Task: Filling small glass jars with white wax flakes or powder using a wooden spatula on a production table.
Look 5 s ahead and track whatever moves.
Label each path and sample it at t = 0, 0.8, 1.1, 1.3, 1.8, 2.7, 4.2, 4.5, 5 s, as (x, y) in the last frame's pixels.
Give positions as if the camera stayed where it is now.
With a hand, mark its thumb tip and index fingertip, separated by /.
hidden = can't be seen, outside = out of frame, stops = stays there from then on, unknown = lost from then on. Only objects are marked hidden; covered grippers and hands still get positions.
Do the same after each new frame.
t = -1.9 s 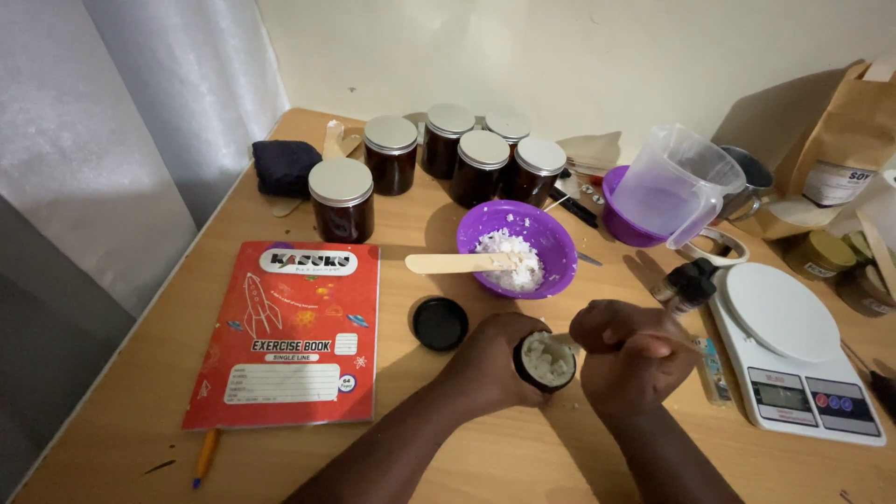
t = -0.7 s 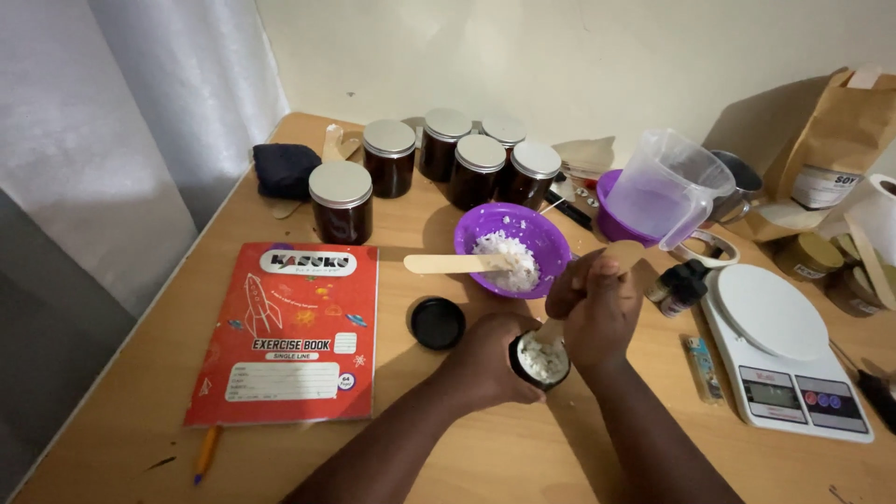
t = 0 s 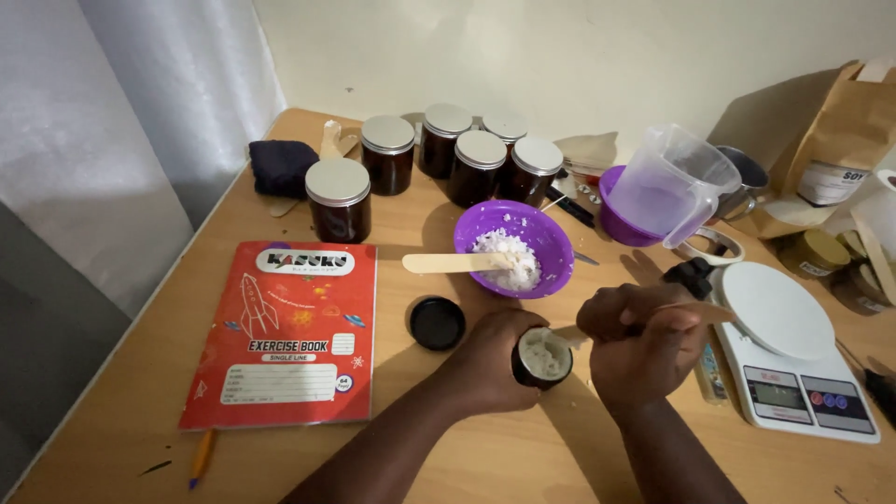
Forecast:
small black jar: (542, 358) (538, 358) (538, 361) (539, 357) (539, 355) (528, 352) (521, 344) (535, 350) (562, 351)
wooden spatula: (637, 325) (606, 339) (577, 301) (582, 286) (627, 322) (564, 336) (539, 392) (578, 320) (652, 294)
left hand: (539, 390)/(546, 333) (542, 391)/(541, 362) (543, 398)/(547, 345) (537, 383)/(551, 341) (545, 398)/(539, 333) (550, 393)/(544, 336) (534, 369)/(529, 361) (548, 386)/(538, 356) (574, 371)/(555, 332)
right hand: (689, 315)/(643, 326) (608, 340)/(572, 334) (607, 274)/(578, 300) (607, 254)/(576, 288) (670, 309)/(623, 323) (576, 330)/(546, 333) (532, 391)/(529, 383) (593, 307)/(565, 324) (674, 259)/(660, 273)

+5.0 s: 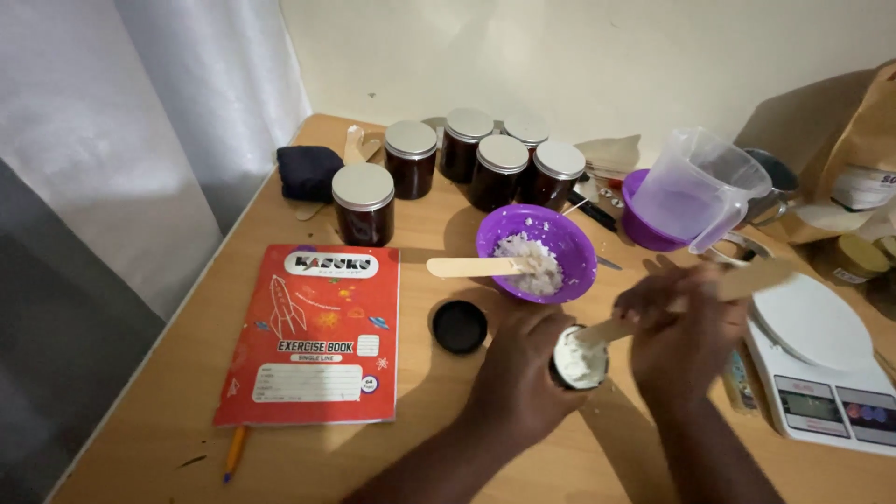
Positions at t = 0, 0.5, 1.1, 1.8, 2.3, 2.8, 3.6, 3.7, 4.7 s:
small black jar: (578, 360) (555, 212) (568, 217) (558, 232) (550, 212) (545, 214) (531, 202) (524, 204) (548, 214)
wooden spatula: (672, 304) (660, 260) (663, 276) (649, 272) (603, 279) (566, 302) (615, 280) (623, 278) (628, 283)
left hand: (590, 380)/(571, 341) (524, 224)/(573, 181) (543, 222)/(586, 213) (535, 233)/(563, 231) (538, 205)/(561, 199) (536, 202)/(533, 219) (521, 222)/(526, 188) (516, 237)/(516, 210) (529, 219)/(572, 199)
right hand: (695, 268)/(680, 282) (691, 250)/(654, 252) (672, 264)/(657, 274) (647, 270)/(647, 269) (599, 284)/(574, 266) (560, 312)/(529, 293) (616, 273)/(603, 273) (621, 276)/(611, 274) (622, 275)/(615, 276)

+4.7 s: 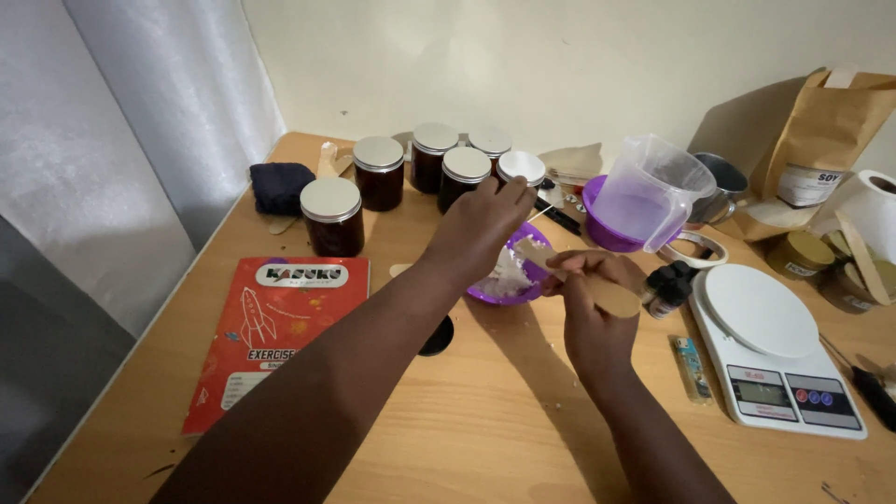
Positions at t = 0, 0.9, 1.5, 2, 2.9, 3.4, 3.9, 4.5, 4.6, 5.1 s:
small black jar: (501, 217) (505, 217) (519, 363) (515, 369) stops
wooden spatula: (574, 277) (563, 272) (580, 268) (538, 280) (553, 286) (580, 268) (588, 271) (611, 266) (590, 256) (548, 270)
wooden spatula: (448, 272) (448, 272) (448, 272) (442, 262) (437, 247) (477, 262) (462, 270) (442, 260) (439, 260) (456, 268)
left hand: (487, 223)/(525, 202) (498, 222)/(525, 216) (528, 404)/(522, 344) (416, 246)/(439, 274) (391, 244)/(422, 238) (445, 254)/(473, 255) (430, 261)/(458, 258) (403, 254)/(435, 252) (402, 254)/(434, 253) (421, 256)/(454, 262)
right hand: (568, 271)/(562, 271) (551, 278)/(541, 266) (576, 261)/(581, 258) (534, 283)/(531, 262) (549, 283)/(535, 268) (579, 258)/(574, 268) (597, 256)/(581, 277) (620, 248)/(603, 264) (605, 242)/(591, 248) (533, 266)/(527, 269)

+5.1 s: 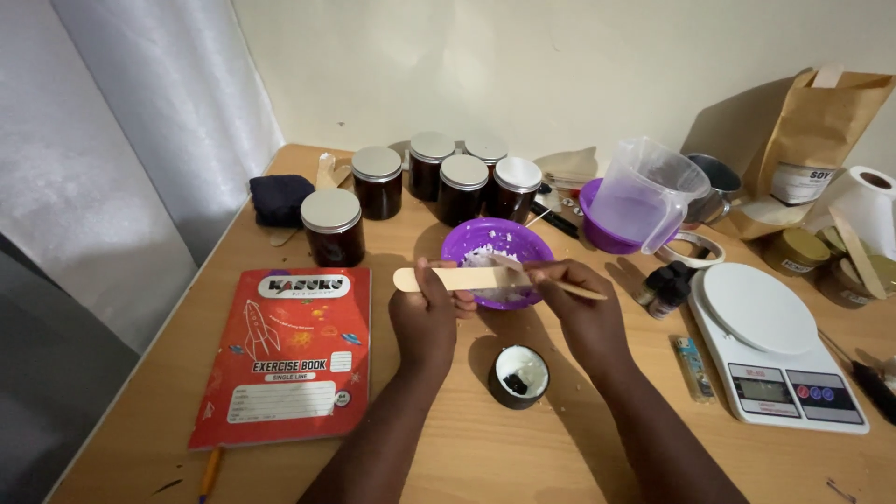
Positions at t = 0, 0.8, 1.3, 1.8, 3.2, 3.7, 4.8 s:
wooden spatula: (549, 277) (595, 274) (543, 275) (535, 287) (568, 268) (589, 272) (594, 274)
wooden spatula: (459, 279) (453, 269) (436, 267) (426, 263) (429, 260) (477, 277) (437, 259)
left hand: (423, 266)/(455, 270) (423, 258)/(449, 264) (412, 254)/(431, 263) (401, 263)/(414, 266) (389, 258)/(408, 264) (443, 269)/(464, 277) (403, 257)/(425, 257)
right hand: (534, 273)/(529, 277) (594, 269)/(595, 263) (537, 276)/(528, 276) (532, 293)/(515, 271) (562, 264)/(564, 267) (600, 246)/(601, 272) (604, 254)/(585, 259)

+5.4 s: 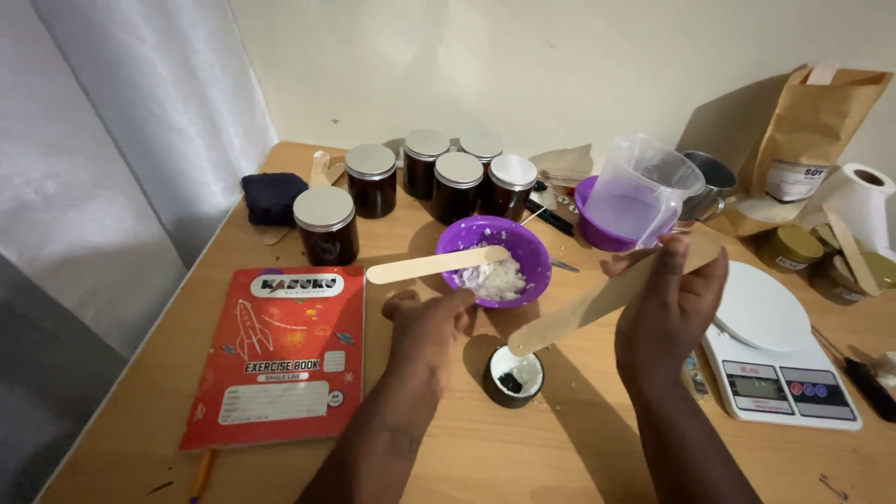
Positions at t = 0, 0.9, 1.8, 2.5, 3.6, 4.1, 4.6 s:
wooden spatula: (616, 293) (587, 329) (556, 315) (600, 320) (558, 309) (595, 327) (533, 362)
left hand: (482, 300)/(434, 287) (535, 400)/(527, 359) (529, 403)/(527, 354) (537, 418)/(523, 328) (526, 406)/(530, 348) (532, 406)/(525, 345) (514, 412)/(514, 378)
right hand: (676, 238)/(672, 241) (665, 321)/(618, 319) (600, 297)/(567, 310) (700, 279)/(634, 305) (612, 266)/(574, 291) (672, 307)/(615, 318) (533, 373)/(514, 355)

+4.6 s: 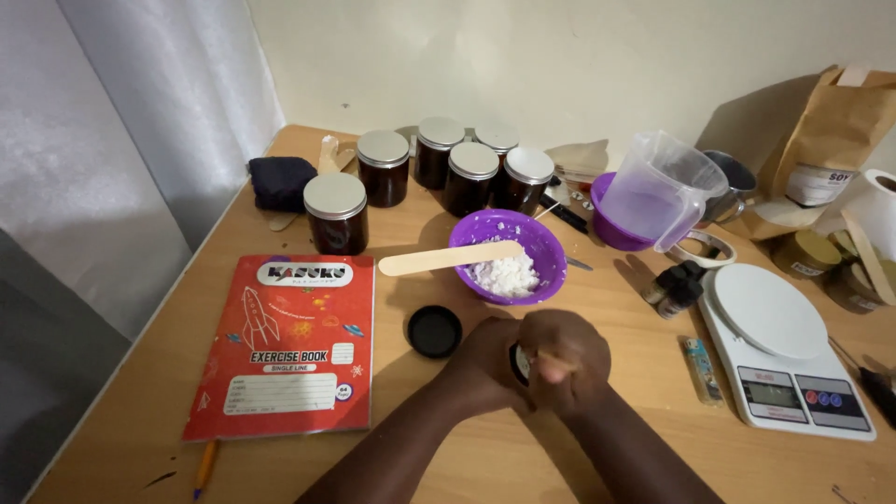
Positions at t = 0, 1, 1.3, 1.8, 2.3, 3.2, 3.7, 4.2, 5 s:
small black jar: (522, 361) (541, 367) (521, 366) (538, 368) (536, 364) (533, 361) (533, 360) (514, 361) (538, 358)
wooden spatula: (549, 360) (601, 369) (549, 381) (569, 310) (617, 328) (571, 312) (601, 346) (545, 387) (605, 322)
left hand: (527, 411)/(527, 375) (543, 407)/(528, 377) (544, 398)/(522, 377) (547, 407)/(531, 374) (538, 406)/(541, 338) (539, 400)/(541, 357) (535, 397)/(539, 338) (536, 395)/(527, 376) (532, 398)/(534, 316)
right hand: (550, 371)/(527, 352) (629, 384)/(592, 374) (541, 382)/(533, 376) (595, 279)/(563, 311) (704, 308)/(638, 321) (613, 288)/(574, 314) (659, 352)/(606, 350) (534, 389)/(531, 377) (672, 288)/(614, 321)

